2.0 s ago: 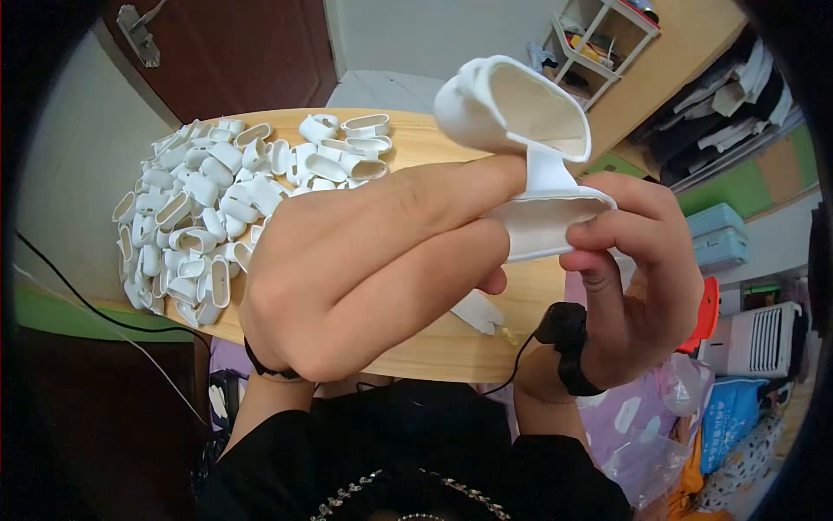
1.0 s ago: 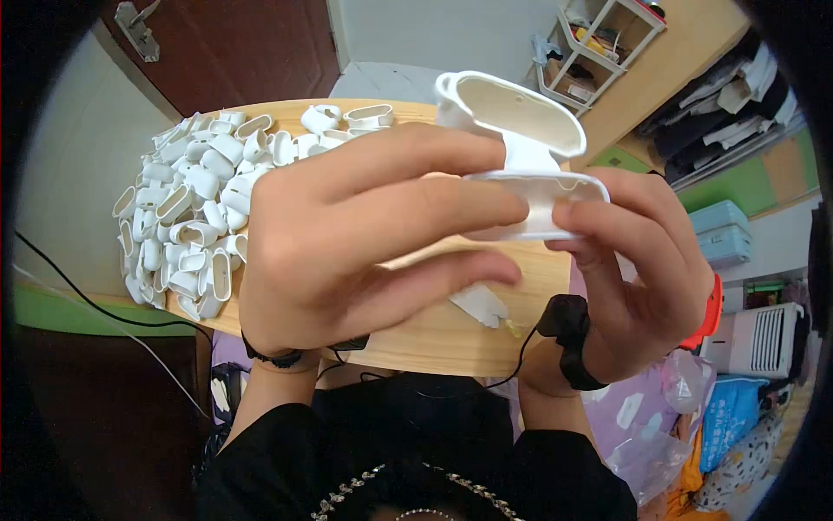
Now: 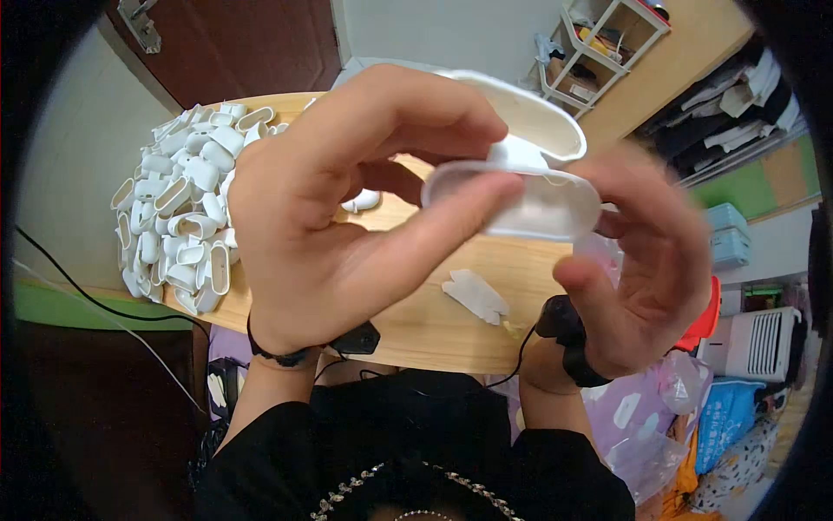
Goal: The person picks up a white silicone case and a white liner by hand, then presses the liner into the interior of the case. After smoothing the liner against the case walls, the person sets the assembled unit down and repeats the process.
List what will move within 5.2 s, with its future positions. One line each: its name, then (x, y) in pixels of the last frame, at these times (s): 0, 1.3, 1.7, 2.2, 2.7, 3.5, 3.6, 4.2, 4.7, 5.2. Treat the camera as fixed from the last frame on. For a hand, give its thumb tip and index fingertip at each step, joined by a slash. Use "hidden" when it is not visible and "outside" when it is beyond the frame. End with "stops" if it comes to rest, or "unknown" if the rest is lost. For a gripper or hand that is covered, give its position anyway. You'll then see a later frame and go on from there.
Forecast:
white silicone case: (518, 156) (510, 142) (519, 149) (514, 154) (514, 217) hidden hidden hidden hidden hidden
white silicone case: hidden hidden hidden hidden hidden hidden hidden (379, 165) (415, 261) (446, 255)
white liner: (534, 206) (527, 195) (514, 204) (513, 203) (533, 266) hidden hidden hidden hidden hidden
white liner: hidden hidden hidden hidden hidden hidden hidden hidden (521, 308) (446, 299)
left hand: (495, 208)/(482, 124) (467, 178)/(489, 145) (461, 192)/(485, 151) (469, 195)/(486, 143) (430, 348)/(455, 274) (374, 214)/(348, 182) (376, 181)/(344, 145) (395, 172)/(375, 148) (428, 234)/(452, 245) (481, 244)/(501, 261)
right hand: (560, 246)/(607, 162) (561, 173)/(577, 119) (551, 187)/(560, 147) (557, 178)/(555, 143) (558, 329)/(554, 197) (570, 340)/(586, 320) (542, 322)/(557, 303) (469, 315)/(477, 303) (506, 300)/(505, 293) (484, 313)/(447, 320)

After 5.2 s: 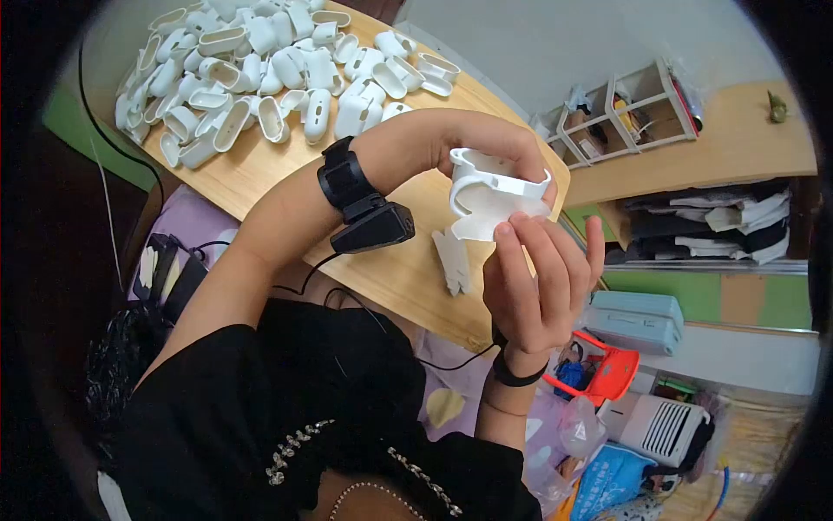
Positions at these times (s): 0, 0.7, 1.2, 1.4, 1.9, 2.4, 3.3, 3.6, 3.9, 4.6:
white silicone case: (495, 189) (562, 89) (586, 94) (570, 84) (560, 117) (570, 117) (587, 119) (601, 129) (611, 113) (609, 145)
white liner: (497, 215) (576, 109) (574, 98) (571, 102) (553, 133) (563, 135) (583, 139) (592, 146) (596, 153) (609, 178)
left hand: (530, 191)/(534, 213) (545, 59)/(568, 42) (582, 106)/(570, 91) (566, 99)/(554, 79) (542, 122)/(531, 113) (556, 121)/(545, 115) (582, 132)/(568, 120) (598, 160)/(596, 128) (579, 173)/(596, 141) (578, 175)/(589, 155)
right hand: (515, 242)/(500, 228) (577, 149)/(589, 119) (571, 140)/(583, 116) (592, 137)/(611, 120) (574, 137)/(581, 125) (586, 132)/(588, 123) (606, 133)/(611, 128) (619, 149)/(634, 145) (626, 175)/(644, 161) (611, 208)/(625, 205)

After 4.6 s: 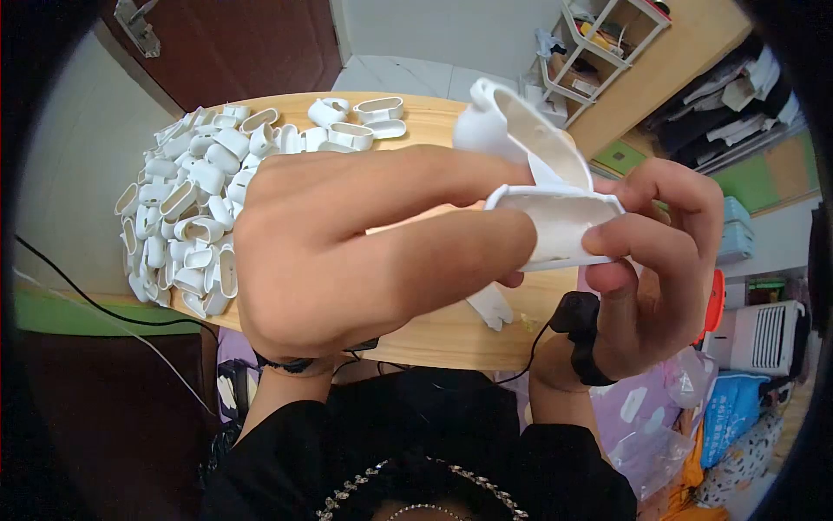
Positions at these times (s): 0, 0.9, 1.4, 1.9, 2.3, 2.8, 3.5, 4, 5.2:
white silicone case: (540, 176) (566, 170) (564, 174) (568, 161) (548, 187) (525, 215) (539, 164) (531, 142) hidden
white liner: (557, 231) (574, 204) (569, 196) (574, 194) (550, 221) (530, 222) (540, 191) (517, 166) hidden
left hand: (507, 253)/(503, 231) (518, 235)/(554, 175) (525, 200)/(534, 158) (531, 219)/(529, 185) (519, 271)/(496, 213) (472, 272)/(474, 225) (467, 203)/(504, 161) (486, 182)/(491, 114) (351, 228)/(340, 196)
right hand: (569, 280)/(605, 236) (598, 184)/(617, 161) (605, 180)/(614, 151) (592, 238)/(618, 189) (563, 259)/(598, 228) (539, 249)/(582, 211) (576, 189)/(586, 150) (566, 164)/(576, 147) (563, 333)/(578, 327)

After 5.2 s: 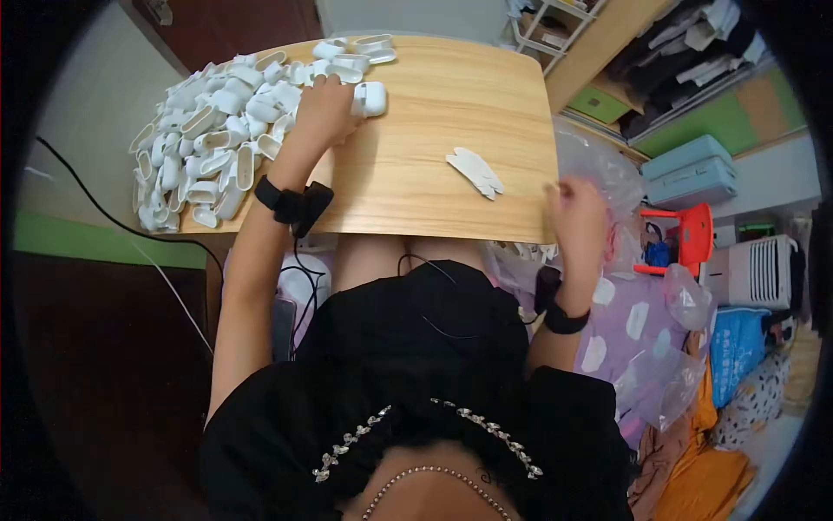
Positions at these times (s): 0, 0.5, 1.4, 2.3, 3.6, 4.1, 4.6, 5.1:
white silicone case: hidden hidden (444, 196) (498, 77) outside outside outside outside
white liner: hidden (462, 157) (473, 167) (499, 29) (509, 4) outside (492, 17) (486, 17)
left hand: (356, 121)/(346, 98) (337, 135)/(340, 131) (431, 201)/(460, 171) (487, 99)/(508, 58) (511, 40)/outside (494, 17)/outside (501, 44)/outside (473, 9)/(480, 3)
right hand: (550, 188)/(563, 186) (468, 173)/(473, 165) (473, 170)/(474, 171) (515, 46)/(514, 40) (508, 22)/outside (492, 7)/outside (520, 15)/outside (507, 11)/(511, 4)

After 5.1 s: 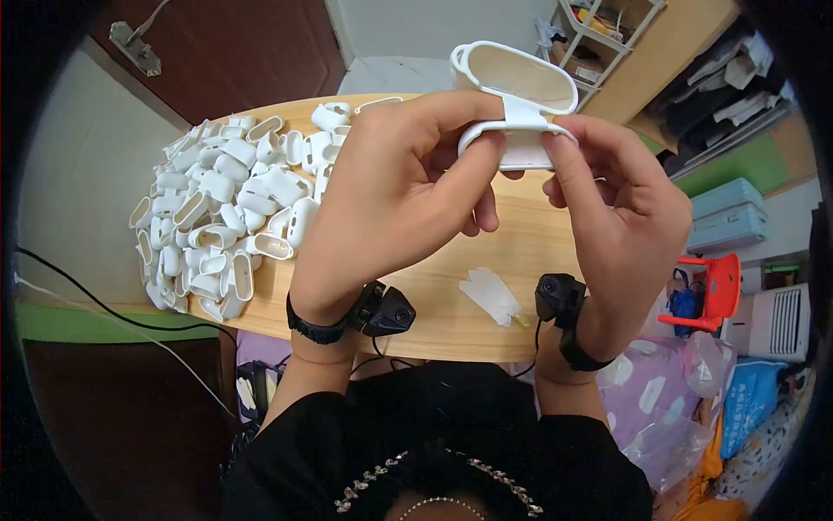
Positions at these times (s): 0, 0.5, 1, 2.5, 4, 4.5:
white silicone case: (518, 108) (496, 117) (512, 111) (509, 159) (494, 132) (484, 142)
white liner: (522, 151) (511, 158) (526, 151) (500, 190) (502, 173) (501, 184)
left hand: (501, 144)/(514, 120) (477, 145)/(484, 132) (501, 146)/(502, 113) (498, 194)/(497, 147) (477, 207)/(492, 150) (448, 230)/(455, 195)
right hand: (557, 139)/(563, 119) (541, 138)/(542, 115) (567, 129)/(560, 112) (558, 169)/(561, 140) (558, 144)/(548, 110) (561, 192)/(547, 179)

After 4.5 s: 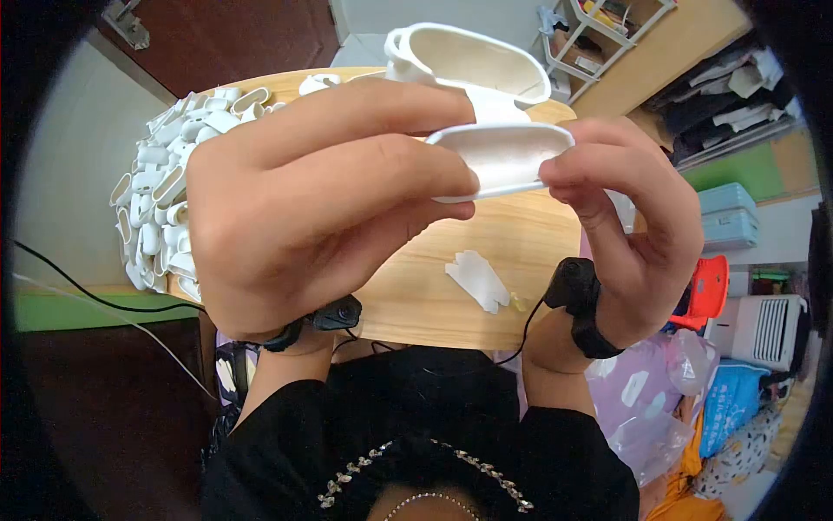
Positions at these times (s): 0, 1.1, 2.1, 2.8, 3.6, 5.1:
white silicone case: (488, 112) (590, 302) hidden hidden hidden hidden
white silicone case: hidden (369, 168) (382, 308) (459, 249) (589, 88) (513, 74)
white liner: hidden hidden (467, 275) (483, 312) (570, 167) (524, 130)
left hand: (442, 209)/(453, 168) (362, 187)/(358, 157) (355, 293)/(387, 292) (446, 334)/(418, 279) (523, 201)/(532, 110) (481, 117)/(474, 73)
right hand: (569, 175)/(557, 159) (591, 317)/(602, 307) (469, 288)/(476, 281) (484, 354)/(491, 346) (603, 159)/(621, 120) (572, 113)/(578, 93)

